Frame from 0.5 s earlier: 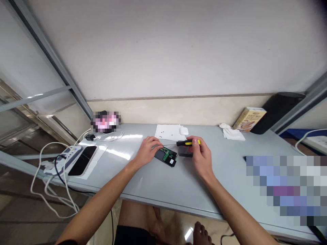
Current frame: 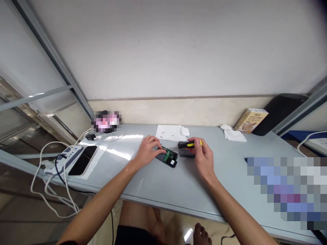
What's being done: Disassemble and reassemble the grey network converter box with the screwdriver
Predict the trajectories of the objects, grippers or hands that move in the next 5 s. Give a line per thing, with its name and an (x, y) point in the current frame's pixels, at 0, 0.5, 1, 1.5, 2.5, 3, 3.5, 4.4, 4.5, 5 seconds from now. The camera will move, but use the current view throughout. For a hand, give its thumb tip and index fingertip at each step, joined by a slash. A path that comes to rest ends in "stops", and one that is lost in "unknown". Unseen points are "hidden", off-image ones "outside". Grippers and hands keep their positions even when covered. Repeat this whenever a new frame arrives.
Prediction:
black and yellow screwdriver: (186, 144) (188, 144) (200, 140) (197, 141) (196, 148) (195, 149) (202, 148) (191, 128) (190, 128) (183, 134)
converter base with green circuit board: (168, 157) (168, 157) (168, 156) (168, 157) (170, 158) (170, 159) (171, 158) (174, 153) stops
grey converter box cover: (188, 151) (188, 151) (188, 151) (192, 150) (198, 150) stops
left hand: (165, 150)/(161, 150) (165, 150)/(166, 152) (166, 153)/(169, 148) (171, 167)/(173, 149) (174, 166)/(174, 150) (175, 166)/(175, 152) (175, 166)/(177, 153) (178, 161)/(179, 145) stops
right hand: (196, 139)/(188, 141) (197, 138)/(189, 142) (211, 134)/(203, 138) (208, 134)/(200, 139) (204, 140)/(197, 145) (202, 141)/(196, 146) (215, 139)/(205, 144) (194, 119)/(193, 127) (192, 120)/(191, 127) (182, 127)/(182, 132)

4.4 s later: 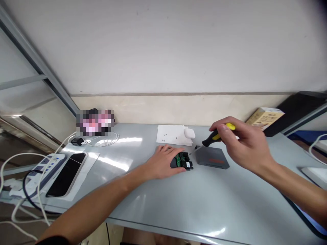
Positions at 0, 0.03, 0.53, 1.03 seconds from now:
black and yellow screwdriver: (213, 137) (212, 136) (204, 145) (207, 148)
right hand: (218, 125)/(214, 135) (216, 126)/(212, 135) (204, 136)/(201, 143) (207, 141)/(204, 145)

